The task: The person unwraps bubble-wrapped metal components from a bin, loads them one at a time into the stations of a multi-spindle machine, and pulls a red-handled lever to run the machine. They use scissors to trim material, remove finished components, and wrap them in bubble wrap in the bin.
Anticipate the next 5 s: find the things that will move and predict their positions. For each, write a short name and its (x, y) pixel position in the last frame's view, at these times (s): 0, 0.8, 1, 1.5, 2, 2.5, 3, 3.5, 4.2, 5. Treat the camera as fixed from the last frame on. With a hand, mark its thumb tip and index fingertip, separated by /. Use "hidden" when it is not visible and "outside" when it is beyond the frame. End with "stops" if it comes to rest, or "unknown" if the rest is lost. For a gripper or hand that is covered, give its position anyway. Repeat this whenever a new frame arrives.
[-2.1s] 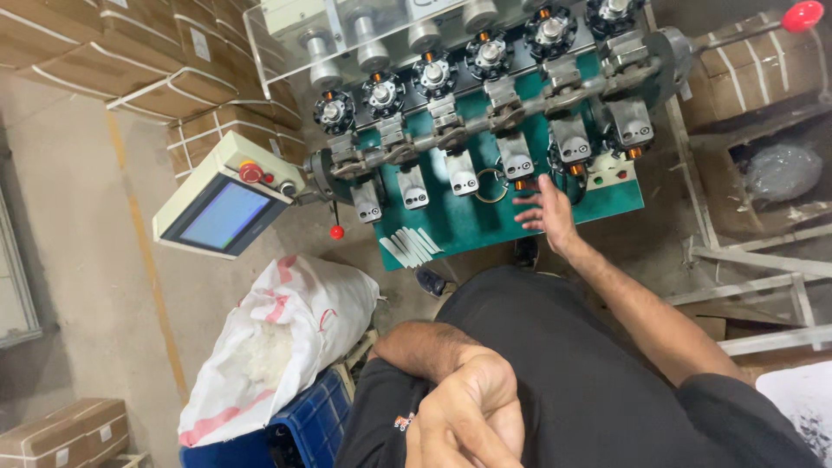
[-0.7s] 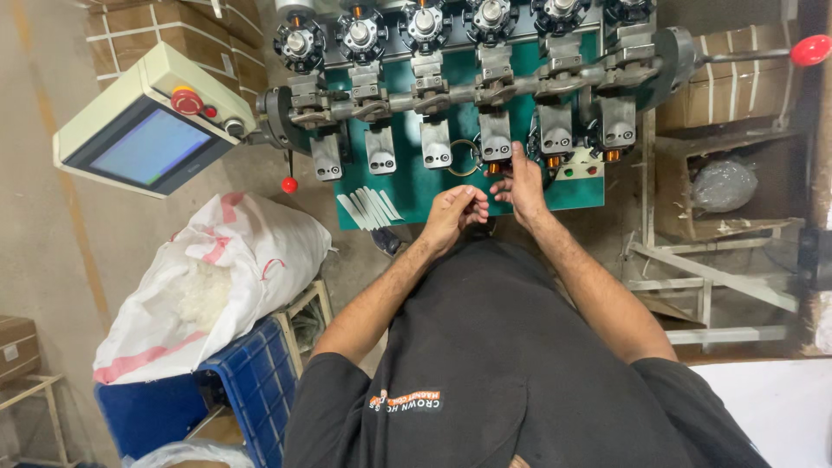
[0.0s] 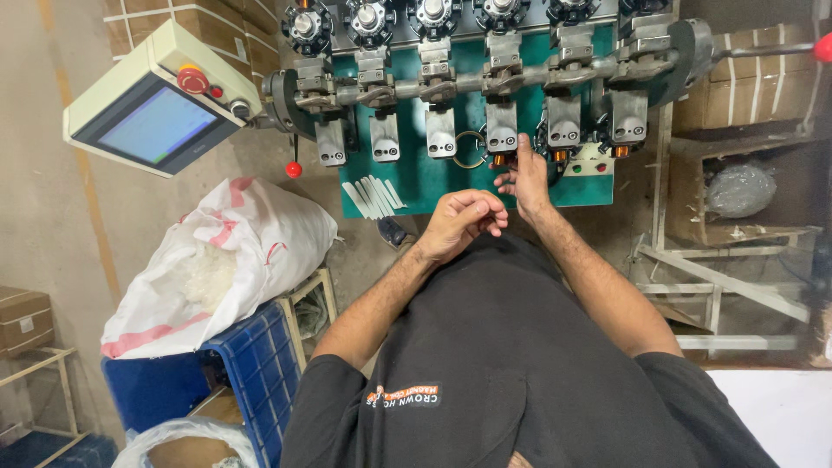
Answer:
black stator with copper coil: (501, 152) (501, 152) (501, 149) (478, 193) (440, 203) (401, 193) (365, 207) (351, 241) (371, 212) (381, 209)
left hand: (482, 204)/(497, 208) (461, 153)/(481, 155) (479, 119)/(496, 116) (486, 196)/(484, 175) (444, 194)/(446, 187) (388, 178)/(401, 170) (367, 199)/(369, 195) (356, 235)/(355, 228) (383, 219)/(368, 193) (378, 208)/(386, 184)
right hand: (525, 136)/(499, 152) (526, 134)/(500, 150) (525, 134)/(500, 146) (485, 167)/(482, 174) (451, 181)/(448, 175) (407, 187)/(401, 179) (411, 210)/(413, 215) (397, 195)/(400, 204) (422, 183)/(426, 190) (403, 196)/(408, 188)

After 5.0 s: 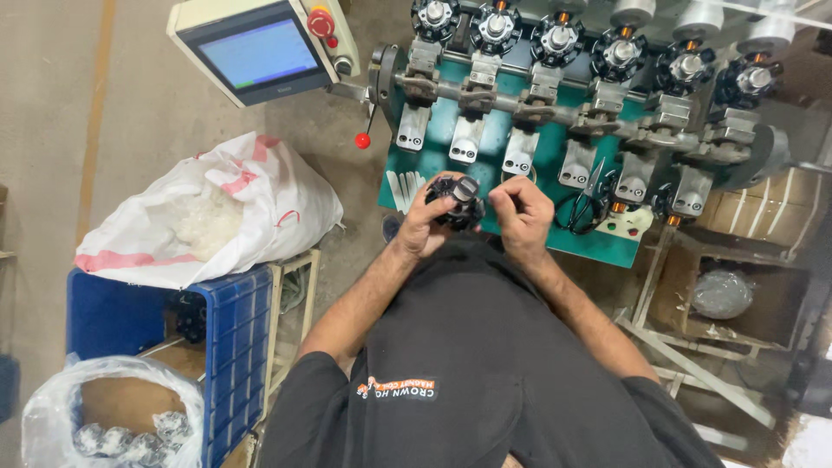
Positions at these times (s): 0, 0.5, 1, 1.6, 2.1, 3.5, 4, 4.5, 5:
black stator with copper coil: (456, 204) (440, 237) (478, 189) (462, 191) stops
black stator with copper coil: (620, 195) (620, 195) (620, 195) (621, 199) (606, 209) (450, 191) (451, 177) (391, 210) (404, 216)
white tape strip: (419, 181) (419, 181) (419, 181) (419, 181) (419, 181) (419, 181) (419, 181) (424, 201) (416, 197)
left hand: (453, 203)/(466, 183) (445, 229)/(464, 211) (504, 189)/(493, 172) (615, 158)/(614, 150) (618, 168)/(601, 154) (442, 169)/(461, 180) (456, 179)/(453, 164) (397, 204)/(397, 202) (405, 230)/(400, 195)
right hand: (481, 199)/(488, 193) (452, 235)/(462, 225) (526, 211)/(513, 216) (652, 194)/(632, 185) (630, 185)/(605, 187) (485, 197)/(476, 187) (458, 209)/(455, 200) (431, 215)/(428, 224) (431, 200)/(433, 208)

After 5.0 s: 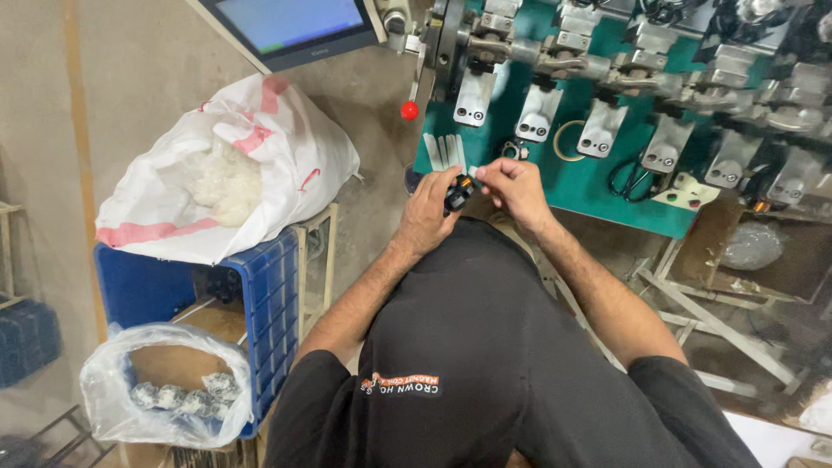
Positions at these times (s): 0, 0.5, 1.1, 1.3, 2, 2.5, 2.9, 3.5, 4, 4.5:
black stator with copper coil: (459, 194) (497, 180) (523, 196) (533, 190) (500, 184) (515, 149) stops
black stator with copper coil: (762, 190) (762, 190) (762, 190) (762, 190) (762, 190) (762, 190) (762, 190) (669, 202) (573, 177) (526, 187)
white tape strip: (473, 173) (547, 155) (537, 184) (539, 172) hidden hidden hidden hidden hidden hidden
left hand: (457, 206)/(455, 169) (500, 190)/(501, 162) (531, 189)/(543, 169) (530, 188)/(549, 168) (505, 169)/(503, 163) (483, 168)/(488, 168) (670, 196)/(665, 184) (676, 210)/(675, 172) (583, 185)/(582, 159) (523, 158)/(535, 167)
right hand: (485, 171)/(486, 180) (570, 172)/(568, 181) (561, 191)/(565, 195) (563, 181)/(569, 177) (507, 183)/(516, 176) (570, 197)/(564, 192) (794, 207)/(772, 198) (672, 182)/(668, 208) (603, 189)/(595, 199) (559, 180)/(556, 170)

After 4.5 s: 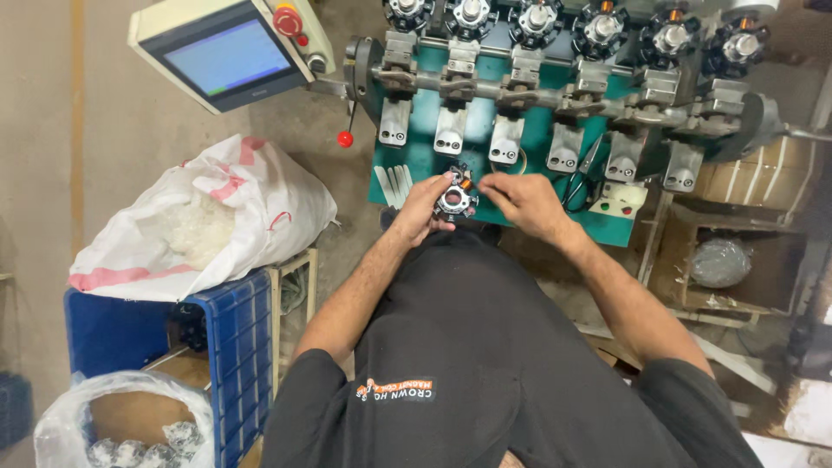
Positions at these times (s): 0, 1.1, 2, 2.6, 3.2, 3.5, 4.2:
black stator with copper coil: (456, 181) (456, 181) (456, 181) (456, 181) (456, 181) (456, 181) (506, 258)
black stator with copper coil: (460, 170) (460, 170) (460, 170) (460, 170) (460, 170) (460, 170) (512, 251)
black stator with copper coil: (455, 199) (443, 191) (373, 230) (413, 215) (436, 226) (454, 195) (518, 245)
white tape strip: (408, 178) (408, 178) (412, 190) (425, 204) hidden hidden hidden
left hand: (452, 176)/(467, 185) (440, 172)/(449, 173) (380, 226)/(380, 220) (416, 208)/(426, 193) (442, 224)/(460, 193) (462, 188)/(452, 170) (487, 230)/(489, 226)
right hand: (485, 191)/(483, 184) (458, 183)/(452, 174) (408, 195)/(408, 197) (444, 204)/(452, 210) (452, 225)/(457, 213) (460, 192)/(466, 188) (519, 240)/(514, 244)

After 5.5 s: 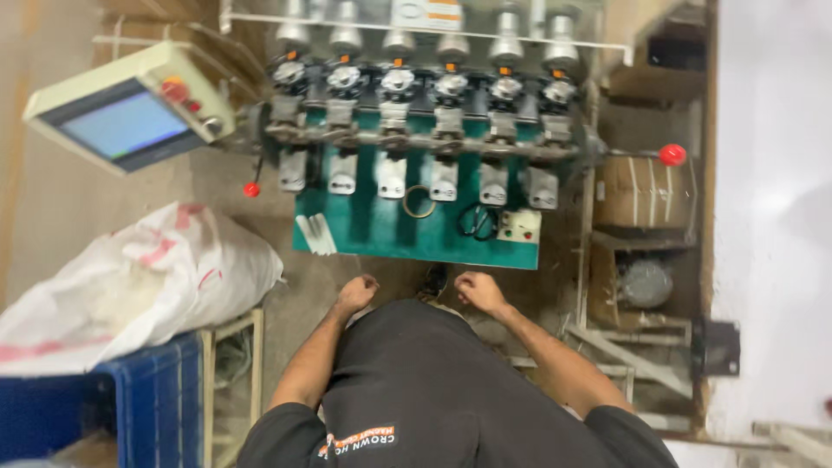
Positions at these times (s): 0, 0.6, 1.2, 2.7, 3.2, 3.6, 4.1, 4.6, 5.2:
small clear plastic parts bag: outside outside outside (6, 467) (111, 429) (121, 406) (91, 423) (104, 430) (127, 378)
small clear plastic parts bag: outside outside outside outside outside outside outside (55, 465) (109, 399)
left hand: (383, 280)/(382, 278) (261, 415)/(268, 416) outside outside outside outside outside outside outside
right hand: (454, 280)/(449, 280) (290, 315)/(294, 314) (202, 339)/(210, 336) (46, 436)/(47, 438) (95, 413)/(97, 410) (101, 404)/(100, 401) (56, 437)/(60, 438) (81, 467)/(85, 466) (115, 401)/(119, 396)

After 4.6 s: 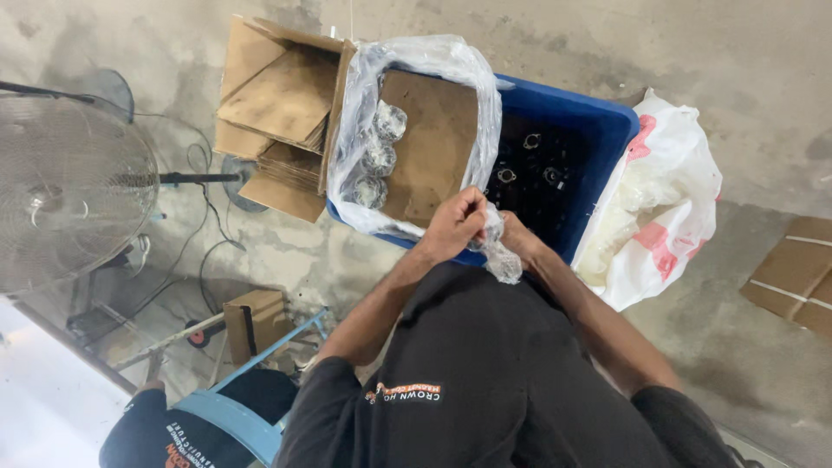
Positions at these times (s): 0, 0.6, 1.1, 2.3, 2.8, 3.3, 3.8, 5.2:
small clear plastic parts bag: (503, 264) (544, 265) (558, 268) (503, 229) (515, 265) (548, 269) (513, 249) (542, 253)
small clear plastic parts bag: (489, 225) (530, 230) (498, 233) (502, 223) (514, 261) (543, 265) (505, 245) (538, 249)
small clear plastic parts bag: (389, 122) (389, 122) (393, 120) (480, 179) (505, 223) (500, 224) (481, 242) (529, 248)
small clear plastic parts bag: (378, 157) (378, 157) (378, 157) (378, 157) (378, 157) (378, 154) (390, 152) (523, 217)
left hand: (486, 211)/(480, 213) (411, 147)/(404, 142) (399, 110)/(388, 113) (467, 183)/(466, 185) (488, 245)/(484, 237) (384, 151)/(377, 154) (387, 158)/(389, 166) (372, 181)/(363, 185)
right hand: (473, 221)/(473, 226) (525, 235)/(529, 236) (535, 233)/(536, 236) (488, 171)/(475, 175) (513, 218)/(502, 218) (522, 231)/(524, 235) (496, 210)/(492, 206) (541, 223)/(557, 227)

